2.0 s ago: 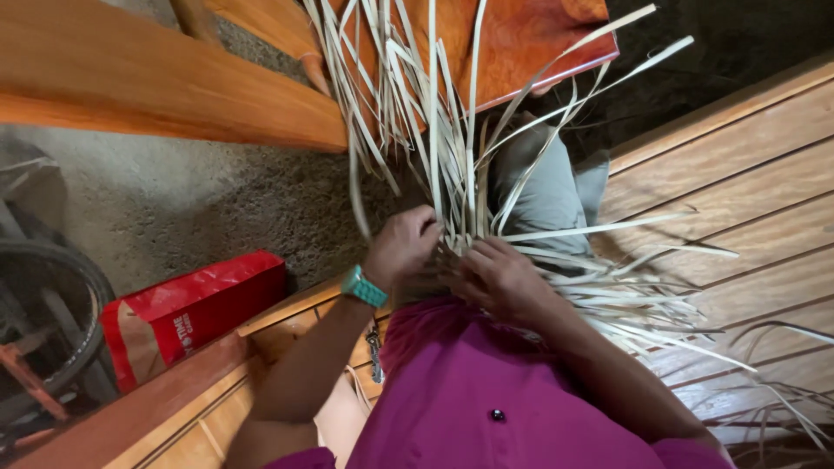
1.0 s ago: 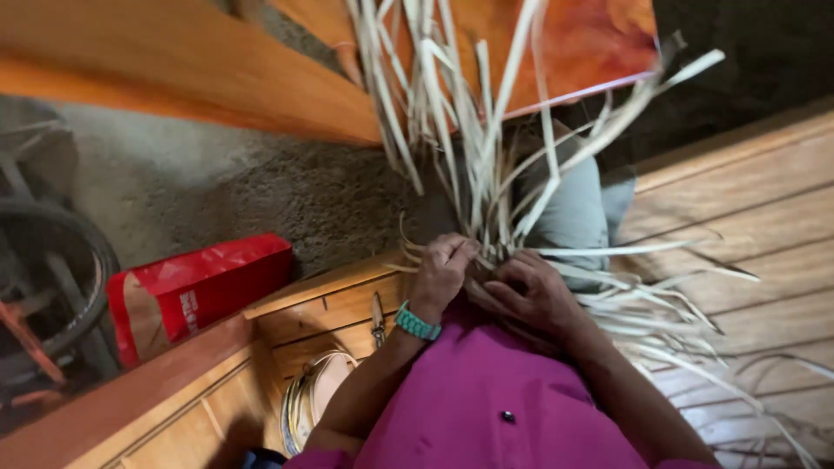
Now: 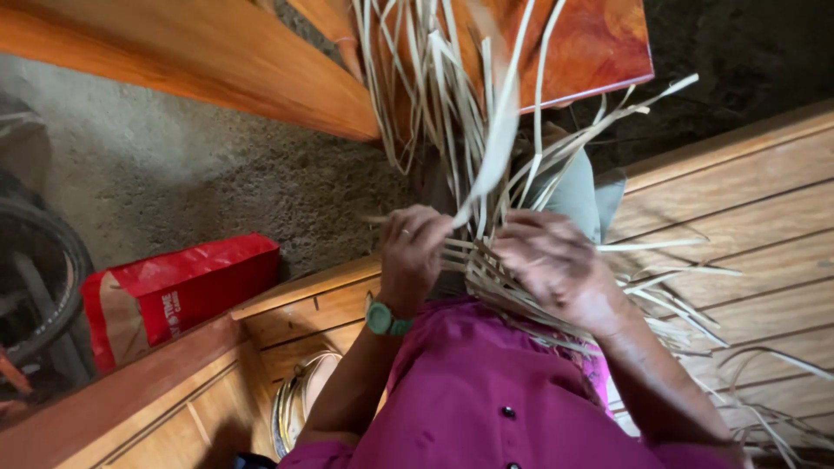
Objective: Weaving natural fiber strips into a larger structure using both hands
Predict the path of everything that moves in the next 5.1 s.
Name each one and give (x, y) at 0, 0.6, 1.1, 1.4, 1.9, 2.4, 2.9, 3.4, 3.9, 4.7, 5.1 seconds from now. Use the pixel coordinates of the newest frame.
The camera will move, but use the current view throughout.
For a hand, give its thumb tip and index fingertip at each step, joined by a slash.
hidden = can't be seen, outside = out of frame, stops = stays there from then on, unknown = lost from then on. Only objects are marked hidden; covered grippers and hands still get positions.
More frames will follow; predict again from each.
partly woven bundle of pale fiber strips: (477, 254) (489, 246) (493, 243) (491, 244) (489, 251) (486, 259) (481, 255) (493, 265) (491, 268) (494, 275) (498, 272)
left hand: (449, 230)/(451, 219) (472, 229)/(472, 227) (473, 226)/(484, 226) (477, 224)/(488, 211) (478, 237)/(478, 236) (473, 251)/(469, 256) (464, 251)/(469, 254) (474, 256)/(473, 255) (483, 261)/(479, 265) (490, 269)/(482, 275) (493, 269)/(483, 269)
right hand: (504, 259)/(494, 253) (502, 238)/(496, 225) (506, 232)/(502, 220) (499, 235)/(496, 224) (507, 235)/(507, 228) (648, 219)/(683, 199) (484, 260)/(480, 258) (526, 250)/(515, 254) (497, 296)/(484, 296) (496, 293)/(488, 297) (508, 258)/(498, 255)

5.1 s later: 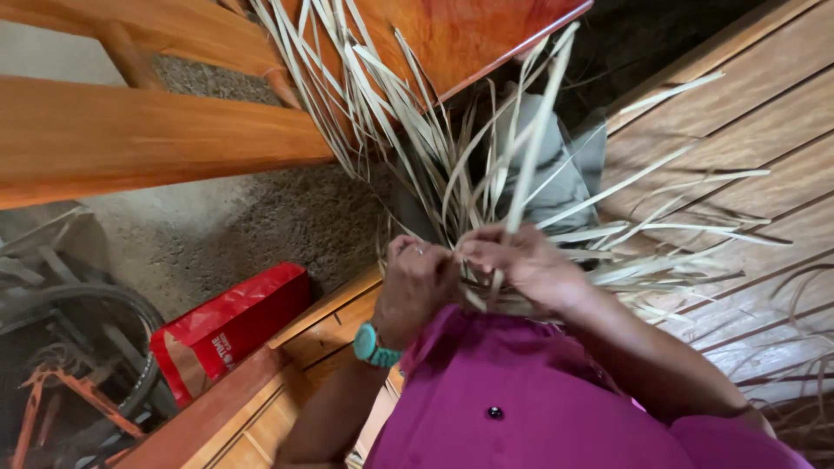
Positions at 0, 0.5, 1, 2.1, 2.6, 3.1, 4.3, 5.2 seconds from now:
partly woven bundle of pale fiber strips: (464, 263) (459, 258) (455, 260) (467, 259) (472, 251) (462, 250) (466, 251) (473, 243)
left hand: (461, 260)/(452, 262) (449, 258)/(444, 259) (442, 242)/(444, 254) (462, 245)/(463, 252) (464, 243)/(449, 254) (465, 244)/(459, 250) (459, 240)/(456, 251) (457, 229)/(457, 228)
right hand: (465, 249)/(459, 246) (448, 246)/(449, 248) (450, 277)/(458, 264) (469, 248)/(478, 265) (489, 236)/(483, 226) (447, 248)/(454, 239) (473, 264)/(495, 267) (490, 252)/(497, 246)

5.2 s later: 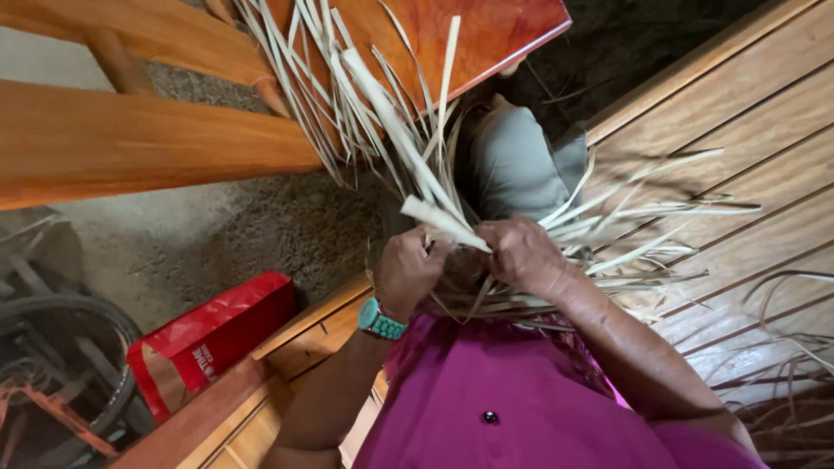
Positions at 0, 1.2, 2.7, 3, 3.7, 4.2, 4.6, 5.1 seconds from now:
partly woven bundle of pale fiber strips: (463, 250) (480, 236) (484, 236) (480, 232) (467, 228) (443, 237) (384, 265) (445, 253)
left hand: (446, 235)/(447, 235) (479, 236)/(482, 210) (473, 248)/(470, 253) (471, 236)/(469, 226) (436, 223)/(458, 243) (389, 254)/(413, 263) (341, 270)/(326, 235) (431, 274)/(432, 273)
right hand: (479, 259)/(486, 252) (783, 389)/(773, 343) (508, 296)/(504, 231) (493, 295)/(511, 212) (403, 155)/(408, 148) (377, 149)/(384, 143) (340, 242)/(329, 238) (436, 236)/(452, 230)

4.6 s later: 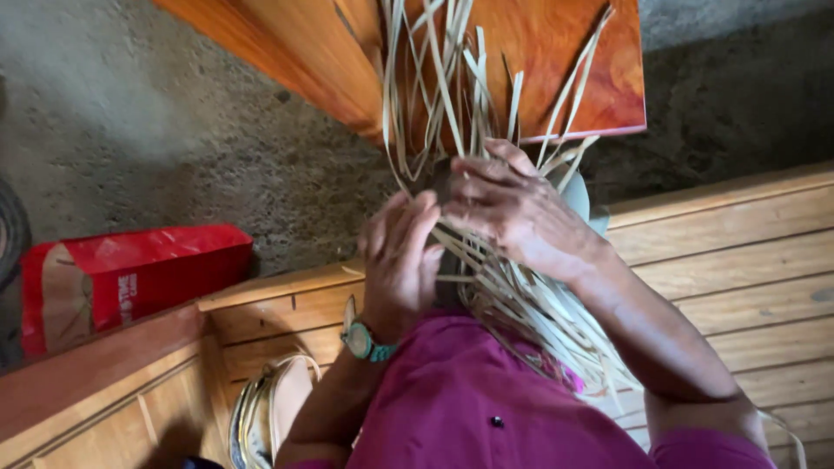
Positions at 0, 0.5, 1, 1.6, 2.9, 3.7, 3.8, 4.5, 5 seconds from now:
partly woven bundle of pale fiber strips: (485, 258) (499, 270) (496, 268) (505, 270) (502, 271) (490, 265) (490, 265) (497, 267) (497, 268)
left hand: (436, 248)/(434, 211) (477, 285)/(474, 285) (472, 272)/(469, 264) (491, 277)/(485, 281) (489, 265)/(493, 267) (477, 263)/(483, 264) (477, 258)/(486, 261) (484, 253)/(484, 262) (492, 255)/(484, 271)
right hand: (454, 221)/(442, 214) (501, 253)/(515, 252) (499, 252)/(506, 252) (515, 237)/(510, 240) (502, 284)/(516, 287) (475, 257)/(496, 250) (483, 265)/(500, 258) (501, 275)/(522, 275) (475, 248)/(474, 250)

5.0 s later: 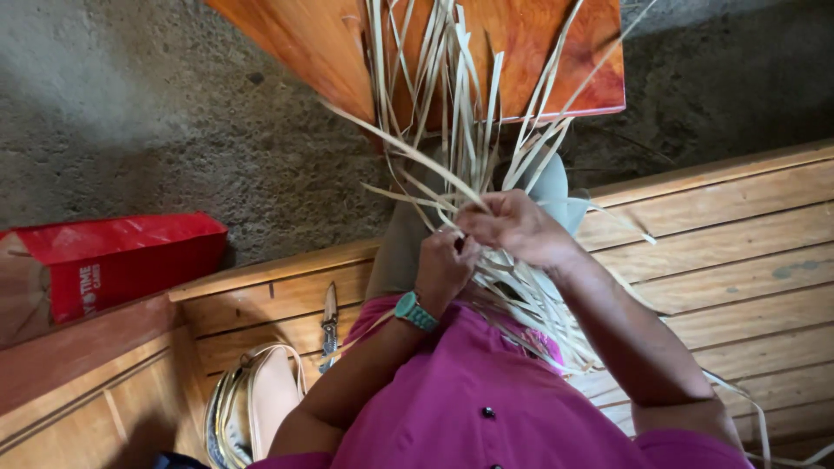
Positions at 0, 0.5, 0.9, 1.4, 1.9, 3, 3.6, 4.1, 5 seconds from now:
left hand: (475, 232)/(466, 248) (464, 230)/(471, 234) (466, 235)/(464, 241) (469, 226)/(478, 227) (468, 228)/(475, 222) (482, 226)/(470, 248) (479, 229)/(478, 224) (476, 228)/(479, 230) (476, 226)/(486, 216)
right hand: (458, 223)/(456, 226) (463, 222)/(468, 221) (482, 251)/(484, 239) (482, 246)/(493, 242) (482, 237)/(489, 241) (468, 214)/(478, 214) (499, 236)/(500, 219) (486, 253)/(501, 248) (492, 308)/(504, 265)

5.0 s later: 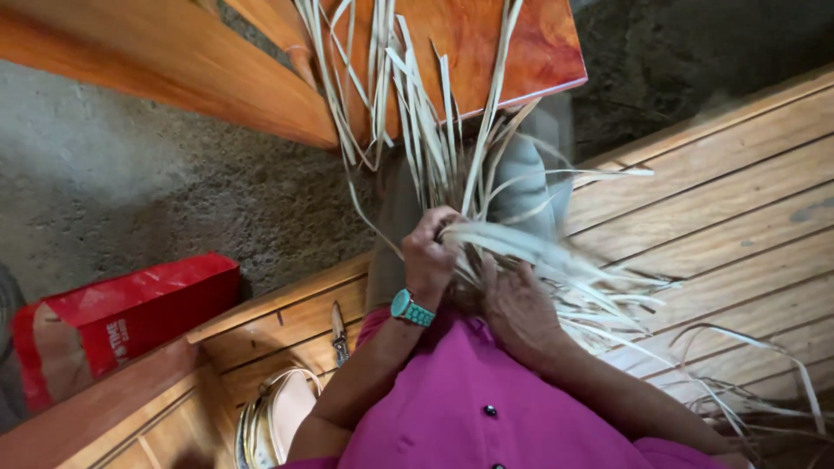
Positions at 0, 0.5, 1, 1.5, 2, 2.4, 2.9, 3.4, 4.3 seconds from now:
left hand: (449, 228)/(455, 216) (177, 220)/(218, 242) (451, 279)/(448, 278) (451, 251)/(448, 254) (437, 252)/(433, 264) (447, 240)/(446, 238) (438, 232)/(441, 234) (440, 238)/(443, 233) (443, 239)/(446, 234)
right hand: (481, 306)/(484, 261) (496, 312)/(502, 277) (469, 260)/(477, 256) (485, 256)/(489, 249) (487, 258)/(484, 253) (475, 282)/(469, 261) (478, 275)/(476, 264) (472, 241)/(472, 218) (468, 239)/(470, 220)

